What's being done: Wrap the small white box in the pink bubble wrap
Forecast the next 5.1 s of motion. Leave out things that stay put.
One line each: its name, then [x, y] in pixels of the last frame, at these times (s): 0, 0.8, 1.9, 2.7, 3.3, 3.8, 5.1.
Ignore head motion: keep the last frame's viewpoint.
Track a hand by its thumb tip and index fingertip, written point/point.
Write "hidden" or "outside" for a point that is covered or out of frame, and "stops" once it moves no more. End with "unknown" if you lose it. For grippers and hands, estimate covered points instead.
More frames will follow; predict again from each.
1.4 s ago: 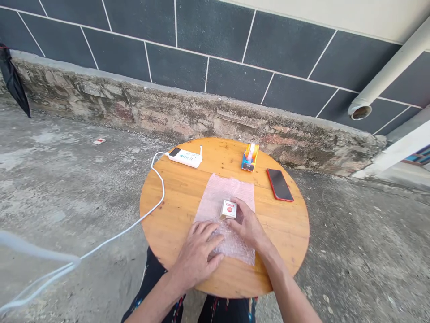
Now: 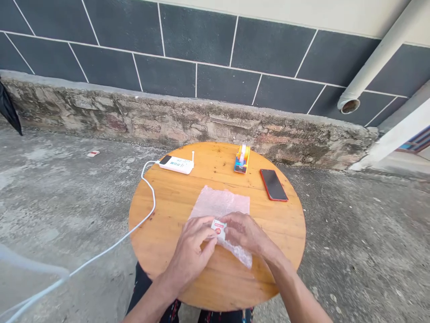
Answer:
small white box with red logo: [218, 230] [220, 236] [218, 238] [222, 238] [215, 242] stops
pink bubble wrap sheet: [222, 222] [224, 222] [220, 235] [226, 225] [225, 222] [217, 224] [224, 223]
left hand: [211, 237]/[218, 240] [216, 233]/[220, 241] [206, 259]/[213, 267] [220, 232]/[221, 236] [217, 232]/[220, 233] [180, 234]/[179, 229] [210, 233]/[213, 233]
right hand: [224, 228]/[218, 224] [238, 229]/[223, 230] [224, 249]/[215, 228] [240, 240]/[237, 230] [224, 251]/[217, 246] [221, 246]/[216, 235] [221, 246]/[218, 243]

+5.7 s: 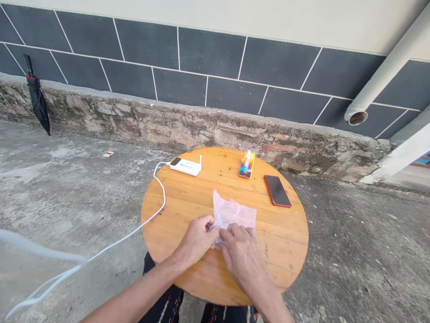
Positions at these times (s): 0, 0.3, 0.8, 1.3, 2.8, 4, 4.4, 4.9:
pink bubble wrap sheet: [232, 220] [235, 221] [236, 230] [234, 229] [228, 218] [223, 221] [224, 222] [225, 225]
left hand: [218, 230]/[215, 235] [220, 238]/[225, 242] [223, 247]/[229, 248] [221, 246]/[225, 252] [219, 250]/[224, 256] [220, 244]/[218, 249] [218, 239]/[229, 227] [219, 239]/[229, 232]
right hand: [226, 243]/[221, 238] [230, 244]/[228, 223] [265, 261]/[263, 261] [245, 252]/[245, 254] [230, 235]/[231, 221] [228, 252]/[224, 227] [231, 246]/[225, 228] [230, 245]/[230, 226]

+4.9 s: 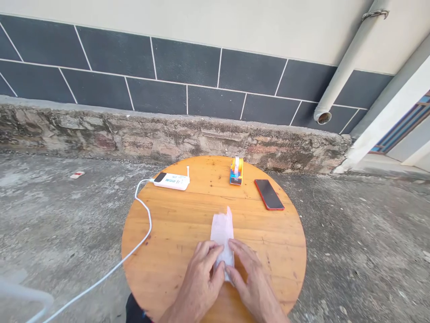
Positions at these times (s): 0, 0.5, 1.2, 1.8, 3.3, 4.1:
small white box with red logo: [223, 263] hidden hidden hidden [226, 253] [224, 250]
left hand: [218, 263]/[228, 252] [217, 262]/[224, 244] [217, 286]/[229, 263] [219, 278]/[232, 264] [223, 254]/[226, 256] [217, 256]/[220, 242]
right hand: [231, 266]/[228, 243] [232, 265]/[219, 247] [230, 264]/[219, 254] [230, 263]/[220, 256] [233, 233]/[228, 246] [223, 258]/[225, 253]

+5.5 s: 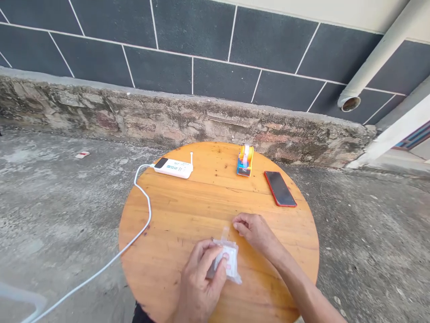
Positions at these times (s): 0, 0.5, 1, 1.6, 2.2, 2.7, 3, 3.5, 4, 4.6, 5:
left hand: [219, 259]/[225, 251] [220, 259]/[225, 251] [219, 259]/[225, 251] [219, 259]/[225, 250] [221, 263]/[226, 249] [220, 261]/[225, 249] [222, 259]/[226, 249] [224, 261]/[226, 249] [222, 263]/[213, 238] [221, 264]/[219, 241] [204, 280]/[209, 266]
right hand: [237, 224]/[235, 229] [225, 219]/[230, 232] [217, 227]/[228, 239] [227, 228]/[218, 226] [227, 231]/[219, 223] [229, 232]/[222, 228] [229, 237]/[223, 231] [234, 246]/[220, 242] [252, 295]/[253, 260] [236, 271]/[235, 242] [245, 282]/[243, 269]

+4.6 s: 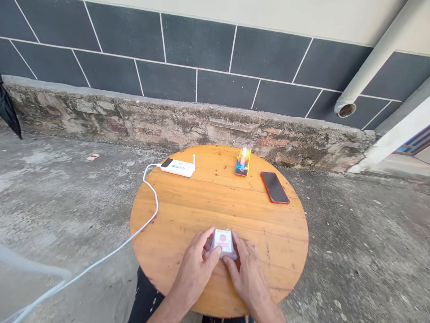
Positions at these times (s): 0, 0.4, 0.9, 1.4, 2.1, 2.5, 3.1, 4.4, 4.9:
left hand: [217, 246]/[216, 229] [202, 259]/[207, 249] [206, 253]/[212, 256] [206, 243]/[212, 228] [204, 241]/[206, 227] [201, 227]/[210, 216] [191, 230]/[201, 216] [186, 230]/[195, 220] [196, 232]/[198, 223]
right hand: [230, 256]/[230, 230] [237, 263]/[237, 253] [232, 258]/[228, 256] [234, 250]/[238, 228] [244, 249]/[249, 231] [231, 242]/[237, 225] [241, 242]/[240, 223] [258, 261]/[256, 241] [247, 262]/[246, 245]

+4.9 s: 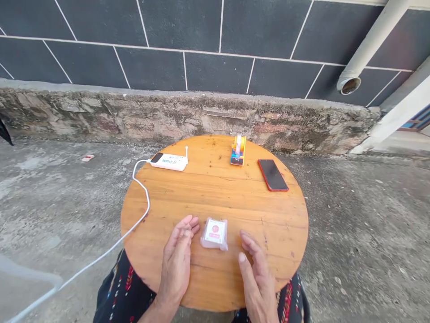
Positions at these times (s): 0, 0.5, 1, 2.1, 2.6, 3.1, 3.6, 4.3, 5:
pink bubble wrap sheet: [214, 234] [214, 234] [215, 233] [213, 234] [213, 234] [214, 234] [215, 234] [211, 227] [215, 220]
left hand: [187, 228]/[190, 218] [194, 227]/[197, 215] [203, 228]/[204, 213] [165, 236]/[176, 224] [157, 246]/[174, 231] [202, 242]/[202, 231] [208, 238]/[207, 229] [204, 241]/[203, 225] [202, 250]/[209, 237]
right hand: [243, 256]/[243, 238] [244, 242]/[244, 225] [222, 217]/[221, 203] unknown

